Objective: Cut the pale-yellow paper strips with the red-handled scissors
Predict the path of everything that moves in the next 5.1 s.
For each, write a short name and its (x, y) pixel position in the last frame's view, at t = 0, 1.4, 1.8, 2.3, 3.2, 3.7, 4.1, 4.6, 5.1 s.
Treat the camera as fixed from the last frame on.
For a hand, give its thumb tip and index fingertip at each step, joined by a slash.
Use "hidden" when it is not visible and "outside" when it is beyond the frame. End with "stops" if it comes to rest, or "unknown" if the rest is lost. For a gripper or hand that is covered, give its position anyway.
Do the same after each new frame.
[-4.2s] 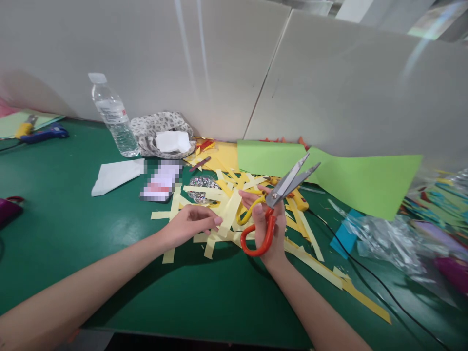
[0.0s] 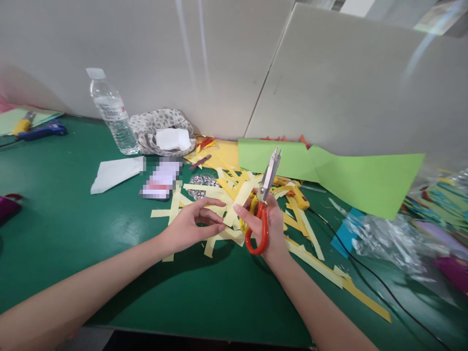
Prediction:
red-handled scissors: (262, 201) (263, 201) (254, 205) (251, 206) (238, 211) (249, 207) stops
pale-yellow paper strip: (238, 203) (237, 203) (230, 198) (226, 201) (202, 179) (233, 211) stops
left hand: (225, 226)/(225, 207) (224, 223)/(221, 212) (223, 216)/(214, 208) (224, 223)/(216, 209) (212, 202)/(199, 197) (226, 236)/(209, 222) stops
right hand: (234, 206)/(252, 194) (236, 206)/(252, 193) (230, 214)/(242, 196) (227, 218)/(238, 198) (225, 216)/(235, 197) (227, 217)/(240, 198) (229, 215)/(241, 198) stops

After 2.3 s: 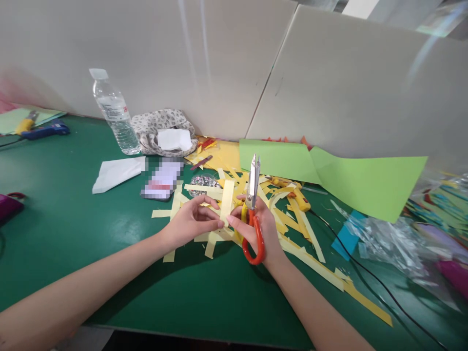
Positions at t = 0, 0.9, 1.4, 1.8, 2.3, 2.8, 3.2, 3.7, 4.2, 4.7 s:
red-handled scissors: (252, 207) (238, 212) (250, 208) (251, 207) (252, 206) (252, 205) (253, 204) (253, 204) (253, 204) (248, 208)
pale-yellow paper strip: (227, 202) (203, 180) (234, 212) (233, 212) (234, 211) (235, 210) (236, 209) (236, 209) (236, 209) (230, 212)
left hand: (224, 224)/(217, 209) (213, 202)/(200, 198) (226, 236)/(209, 222) (227, 237)/(210, 222) (227, 236)/(209, 222) (227, 234)/(210, 221) (226, 226)/(209, 220) (225, 230)/(209, 220) (225, 229)/(211, 220) (229, 233)/(225, 233)

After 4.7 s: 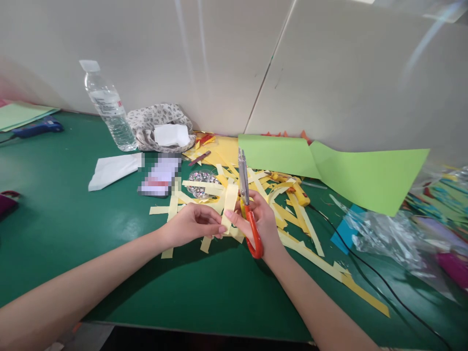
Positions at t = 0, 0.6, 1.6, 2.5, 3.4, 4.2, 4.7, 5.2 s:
red-handled scissors: (246, 204) (225, 209) stops
pale-yellow paper strip: (229, 208) (187, 173) (190, 174) (192, 175) stops
left hand: (227, 229)/(224, 229) (204, 189)/(202, 191) (206, 191)/(204, 194) (207, 192)/(206, 195) (208, 192)/(207, 193) (203, 187)/(200, 190) stops
right hand: (223, 215)/(238, 194) (210, 225)/(230, 190) (210, 225)/(227, 196) (215, 224)/(227, 203) stops

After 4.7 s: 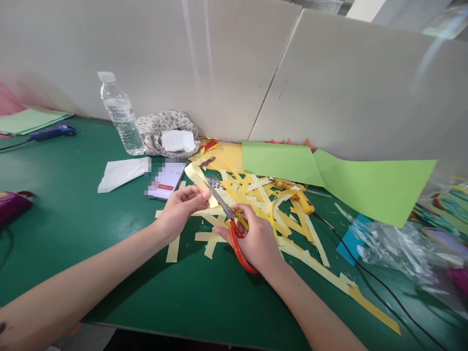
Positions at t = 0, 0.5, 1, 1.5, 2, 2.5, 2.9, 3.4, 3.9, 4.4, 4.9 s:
pale-yellow paper strip: (200, 182) (200, 182) (204, 188) (206, 189) (208, 192) (209, 191) (210, 191) (211, 191) (211, 194) stops
left hand: (210, 194)/(207, 197) (210, 194)/(205, 198) (214, 199)/(211, 202) (215, 199)/(211, 204) (216, 201)/(214, 203) (211, 194)/(209, 194) (209, 191)/(208, 194) (209, 190)/(209, 195) (209, 193)/(207, 197) stops

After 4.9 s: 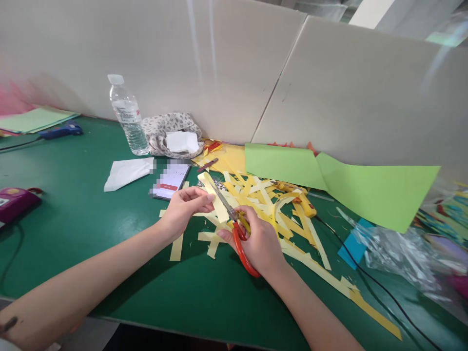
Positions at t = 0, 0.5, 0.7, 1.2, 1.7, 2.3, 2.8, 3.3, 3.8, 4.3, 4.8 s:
pale-yellow paper strip: (215, 197) (220, 202) (220, 203) (222, 202) (220, 204) (220, 206) (220, 206) (218, 206) (219, 209) (218, 207) (221, 213)
left hand: (215, 196)/(211, 200) (219, 201)/(215, 204) (218, 202)/(214, 205) (219, 201)/(215, 205) (214, 193)/(212, 195) (215, 195)/(213, 197) (215, 195)/(215, 199) (214, 195)/(214, 199) (216, 196)/(214, 200) (216, 198)/(215, 201) (219, 201)/(218, 206)

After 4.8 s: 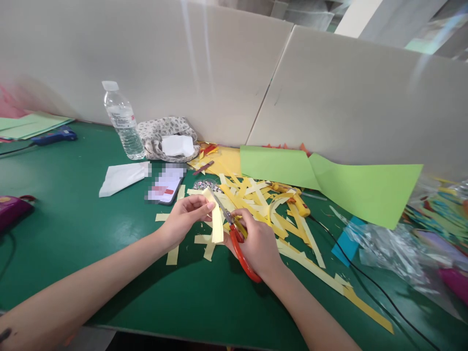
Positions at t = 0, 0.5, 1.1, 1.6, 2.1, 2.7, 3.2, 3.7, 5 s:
red-handled scissors: (231, 222) (231, 222) (231, 222) (245, 217) (243, 217) (240, 219) (239, 218) (239, 217) (233, 218)
left hand: (214, 204)/(213, 208) (218, 209)/(216, 213) (222, 214)/(218, 217) (221, 211)/(215, 213) (219, 212)/(215, 213) (213, 201)/(214, 205) (208, 195)/(208, 200) (204, 192)/(204, 196) (215, 202)/(213, 206)
right hand: (223, 231)/(230, 219) (222, 233)/(230, 218) (221, 231)/(230, 217) (226, 225)/(233, 209) (224, 230)/(228, 212) (223, 237)/(227, 212) (223, 237)/(227, 212) (223, 236)/(227, 214) (215, 233)/(234, 205)

